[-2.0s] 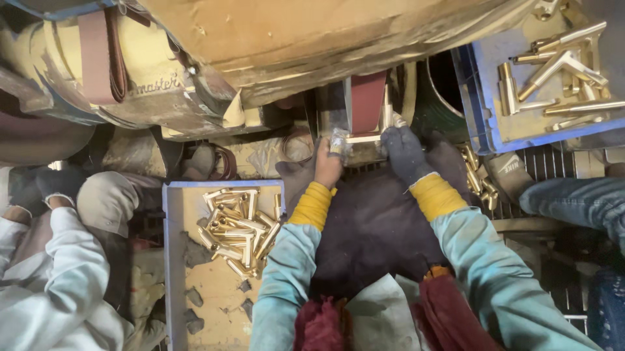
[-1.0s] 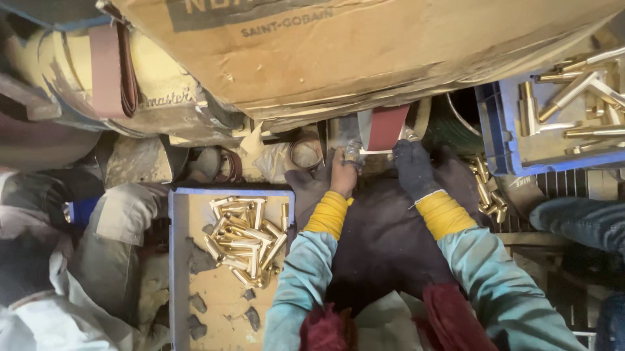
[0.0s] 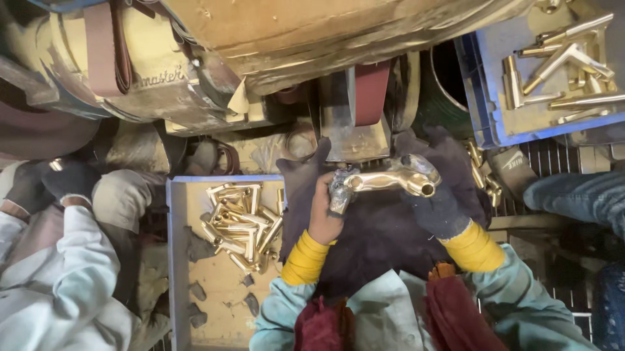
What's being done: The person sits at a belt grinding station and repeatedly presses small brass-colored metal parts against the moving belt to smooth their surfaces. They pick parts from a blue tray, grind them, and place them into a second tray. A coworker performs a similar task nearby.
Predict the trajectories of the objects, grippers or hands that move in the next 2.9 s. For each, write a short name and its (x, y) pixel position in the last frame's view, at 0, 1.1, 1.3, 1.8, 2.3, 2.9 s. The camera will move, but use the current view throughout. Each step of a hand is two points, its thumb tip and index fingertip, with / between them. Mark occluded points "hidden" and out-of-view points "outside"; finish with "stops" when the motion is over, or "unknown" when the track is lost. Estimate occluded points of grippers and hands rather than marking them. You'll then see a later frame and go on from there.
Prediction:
L-shaped brass handle: (391, 179) (369, 133) (370, 131) (374, 129) (386, 176) (390, 140)
left hand: (347, 190)/(341, 173) (340, 141)/(342, 136) (340, 142)/(344, 133) (346, 134)/(348, 130) (344, 186)/(341, 168) (360, 158)/(361, 142)
right hand: (408, 187)/(409, 158) (388, 128)/(384, 130) (388, 130)/(385, 128) (391, 126)/(385, 123) (400, 181)/(401, 159) (399, 140)/(400, 141)

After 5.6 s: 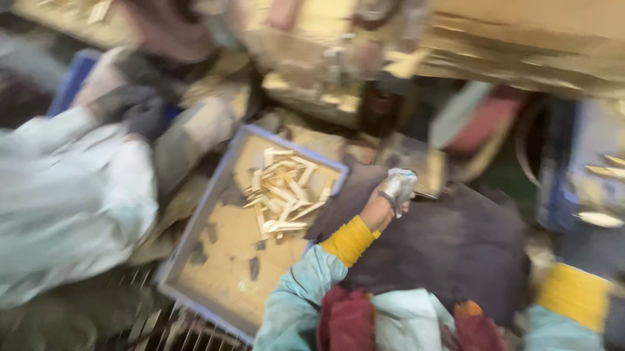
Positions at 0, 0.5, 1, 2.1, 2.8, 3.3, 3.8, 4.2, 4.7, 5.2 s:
L-shaped brass handle: hidden (453, 211) (431, 195) (446, 185) (448, 171) (437, 170) (426, 166) (444, 168) (449, 216) (455, 175)
left hand: (394, 180)/(406, 181) (431, 193)/(444, 180) (424, 171)/(432, 162) (430, 168)/(438, 172) (427, 169)/(430, 166) (418, 167)/(420, 167) (408, 165)/(409, 167) (428, 165)/(430, 163) (423, 205)/(426, 189) (414, 163)/(417, 159)

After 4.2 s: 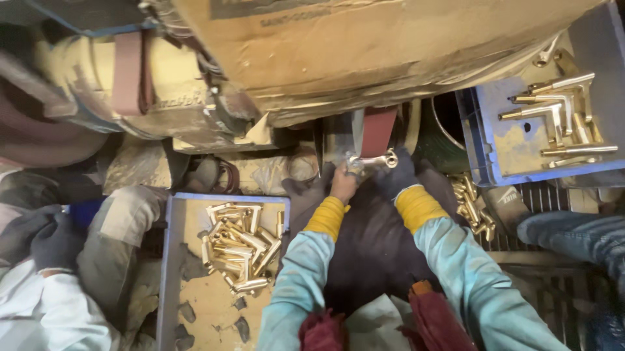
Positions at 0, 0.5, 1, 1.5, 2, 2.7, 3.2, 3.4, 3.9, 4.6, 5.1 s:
L-shaped brass handle: (375, 160) (391, 213) (385, 165) (381, 158) (379, 163) (371, 164) (367, 164) (371, 162) (374, 160) (367, 161) (392, 174)
left hand: (360, 161)/(362, 159) (364, 212)/(361, 194) (345, 167)/(347, 161) (351, 162)/(354, 155) (347, 165)/(350, 162) (339, 170)/(343, 162) (338, 165)/(341, 162) (340, 166)/(341, 161) (342, 166)/(340, 167) (343, 160)/(348, 158) (359, 188)/(362, 175)
right hand: (377, 165)/(381, 153) (400, 223)/(393, 211) (399, 174)/(394, 171) (395, 153)/(390, 153) (393, 162)/(388, 160) (384, 166)/(380, 160) (381, 160)/(375, 153) (387, 161)/(382, 166) (385, 162)/(381, 158) (384, 158)/(381, 153) (399, 177)/(398, 177)

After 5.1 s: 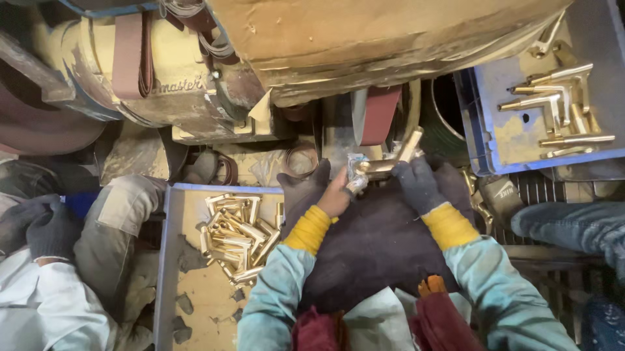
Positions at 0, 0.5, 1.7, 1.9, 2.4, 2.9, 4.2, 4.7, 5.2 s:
L-shaped brass handle: (393, 163) (387, 148) (373, 183) (310, 185) (221, 232) hidden hidden hidden hidden
L-shaped brass handle: (540, 101) (540, 101) (540, 101) (540, 101) (532, 97) (563, 116) (373, 187) (377, 166) (379, 170)
left hand: (360, 177)/(363, 164) (367, 154)/(371, 155) (338, 184)/(341, 176) (285, 198)/(292, 194) (236, 265)/(254, 260) (350, 203)/(354, 190) (360, 167)/(370, 160) (360, 154)/(365, 155) (361, 154)/(368, 161)
right hand: (400, 167)/(399, 167) (395, 140)/(394, 145) (405, 182)/(407, 162) (485, 118)/(488, 103) (512, 116)/(515, 107) (585, 107)/(594, 106) (393, 182)/(385, 179) (390, 158)/(382, 155) (395, 165)/(383, 164)

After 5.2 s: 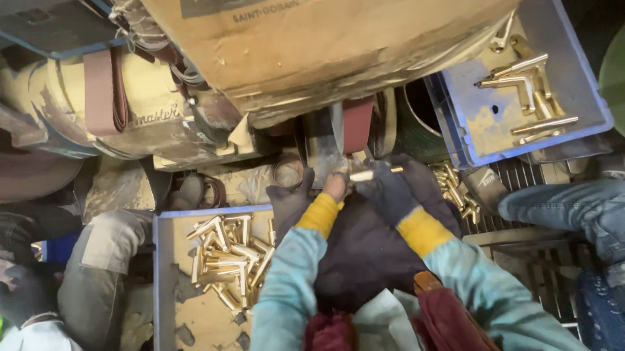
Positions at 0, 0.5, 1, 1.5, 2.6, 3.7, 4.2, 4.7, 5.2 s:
L-shaped brass handle: (365, 175) (371, 180) (360, 159) (341, 162) (382, 205) (359, 156) (357, 158) (354, 160) (350, 160)
left hand: (345, 161)/(354, 167) (347, 184)/(348, 171) (342, 166)/(345, 167) (324, 173)/(326, 170) (352, 205)/(351, 189) (334, 159)/(336, 159) (330, 164)/(333, 161) (325, 164)/(328, 163) (323, 163)/(325, 164)
right hand: (380, 169)/(368, 169) (384, 160)/(374, 157) (358, 162)/(360, 145) (342, 168)/(346, 150) (396, 187)/(392, 175) (375, 148)/(371, 156) (373, 150)/(370, 158) (371, 153)/(366, 157) (366, 152)/(360, 151)

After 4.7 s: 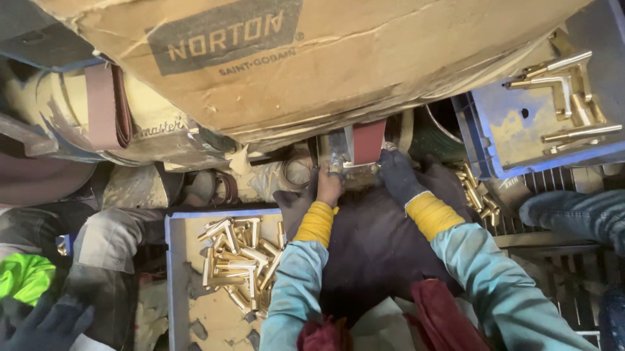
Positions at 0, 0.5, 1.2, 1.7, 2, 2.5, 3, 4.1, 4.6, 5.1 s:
L-shaped brass handle: (367, 165) (363, 165) (373, 160) (366, 165) (367, 164) (392, 181) (383, 159) (393, 162) (269, 222) (234, 258)
left hand: (337, 165)/(340, 164) (335, 164)/(337, 165) (343, 173)/(336, 170) (335, 168)/(337, 165) (338, 163)/(347, 166) (352, 193)/(350, 177) (363, 168)/(366, 168) (360, 176)/(365, 166) (252, 243)/(263, 236) (242, 272)/(257, 273)
right hand: (386, 156)/(380, 160) (380, 156)/(373, 154) (383, 162)/(377, 159) (385, 158)/(380, 163) (384, 159)/(378, 157) (399, 186)/(397, 181) (393, 152)/(389, 158) (393, 175)/(388, 165) (491, 131)/(492, 121) (510, 105)/(524, 100)

